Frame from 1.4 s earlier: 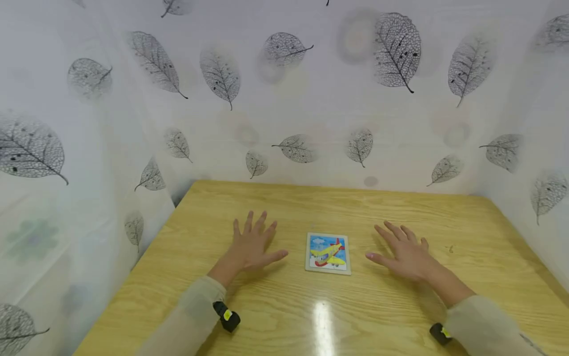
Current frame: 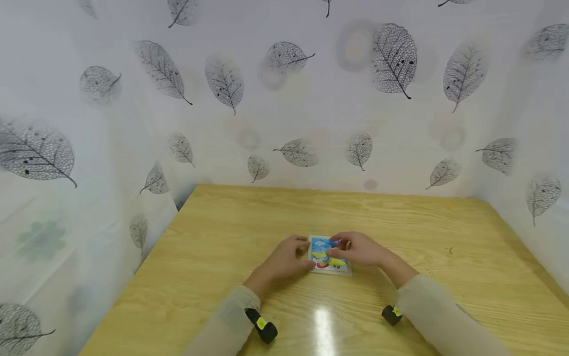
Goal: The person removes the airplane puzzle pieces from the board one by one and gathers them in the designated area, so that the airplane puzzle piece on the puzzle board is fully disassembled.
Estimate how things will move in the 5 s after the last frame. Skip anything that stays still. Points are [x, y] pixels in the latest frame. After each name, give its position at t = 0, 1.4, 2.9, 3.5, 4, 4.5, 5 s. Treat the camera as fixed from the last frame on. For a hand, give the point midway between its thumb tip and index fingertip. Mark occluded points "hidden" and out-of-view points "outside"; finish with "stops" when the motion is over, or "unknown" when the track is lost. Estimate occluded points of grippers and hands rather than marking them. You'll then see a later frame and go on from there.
blue puzzle piece with cloud: [318, 243] [317, 243] [344, 237] [356, 239] [356, 241] hidden hidden
right hand: [328, 248] [317, 244] [344, 237] [356, 241] [356, 241] [342, 237] [322, 242]

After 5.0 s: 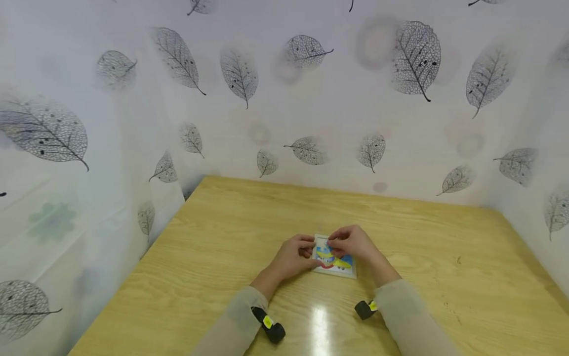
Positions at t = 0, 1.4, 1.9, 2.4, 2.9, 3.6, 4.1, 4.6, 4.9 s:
blue sky puzzle piece: hidden [338, 244] [350, 243] [364, 242] [372, 240] [383, 244] stops
right hand: [329, 242] [337, 241] [349, 240] [366, 238] [374, 241] [383, 243] [385, 245] [382, 236] [373, 238]

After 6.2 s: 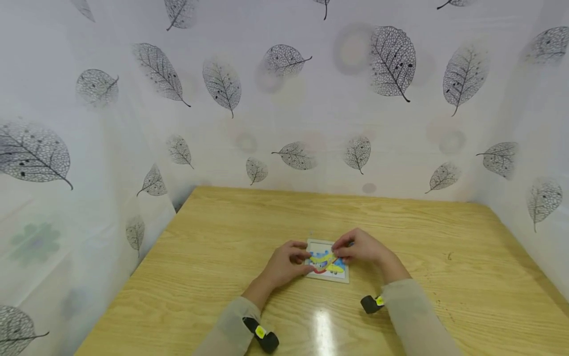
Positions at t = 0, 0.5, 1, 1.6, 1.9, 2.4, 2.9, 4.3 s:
puzzle piece with red airplane tail: [338, 250] [338, 250] [339, 249] [341, 248] [348, 242] [359, 239] [374, 241] [398, 249]
right hand: [334, 253] [333, 255] [333, 254] [340, 241] [348, 235] [363, 234] [376, 237] [395, 245]

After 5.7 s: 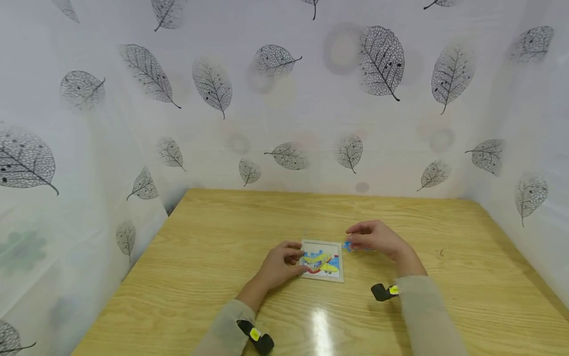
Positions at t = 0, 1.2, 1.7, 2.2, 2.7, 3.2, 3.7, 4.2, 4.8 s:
puzzle piece with yellow wing tip: [310, 260] [310, 260] [309, 258] [313, 255] [325, 251] [339, 250] [350, 254] [349, 260] [349, 261]
right hand: [348, 237] [313, 256] [313, 256] [318, 252] [331, 248] [345, 248] [357, 252] [356, 258] [349, 252]

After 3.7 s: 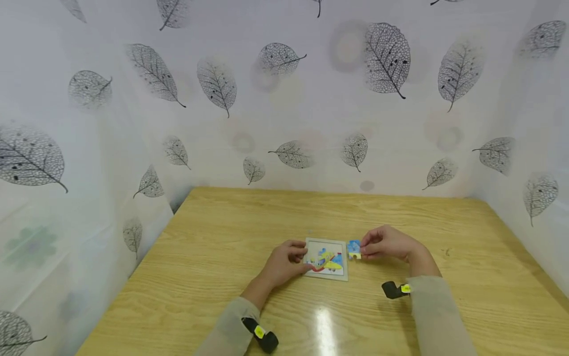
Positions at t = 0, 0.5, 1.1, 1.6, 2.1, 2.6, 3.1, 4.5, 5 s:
puzzle piece with yellow fuselage: [325, 257] [325, 257] [325, 257] [325, 257] [325, 257] [324, 257] [325, 255] [346, 252] [361, 248]
right hand: [362, 251] [360, 257] [354, 251] [343, 249] [332, 253] [325, 253] [326, 251] [351, 250] [366, 247]

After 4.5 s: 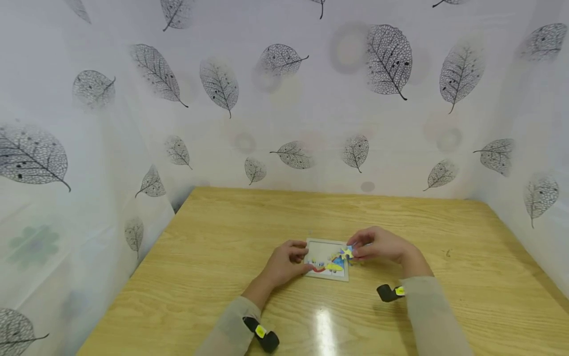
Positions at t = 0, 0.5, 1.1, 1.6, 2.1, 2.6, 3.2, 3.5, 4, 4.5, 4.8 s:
puzzle piece with yellow fuselage: [347, 252] [362, 249] [375, 249] [381, 258] [375, 260] [376, 261] [376, 261] [376, 261] hidden hidden hidden
right hand: [352, 251] [367, 247] [380, 248] [384, 257] [381, 260] [377, 257] [361, 251] [351, 256] [341, 258] stops

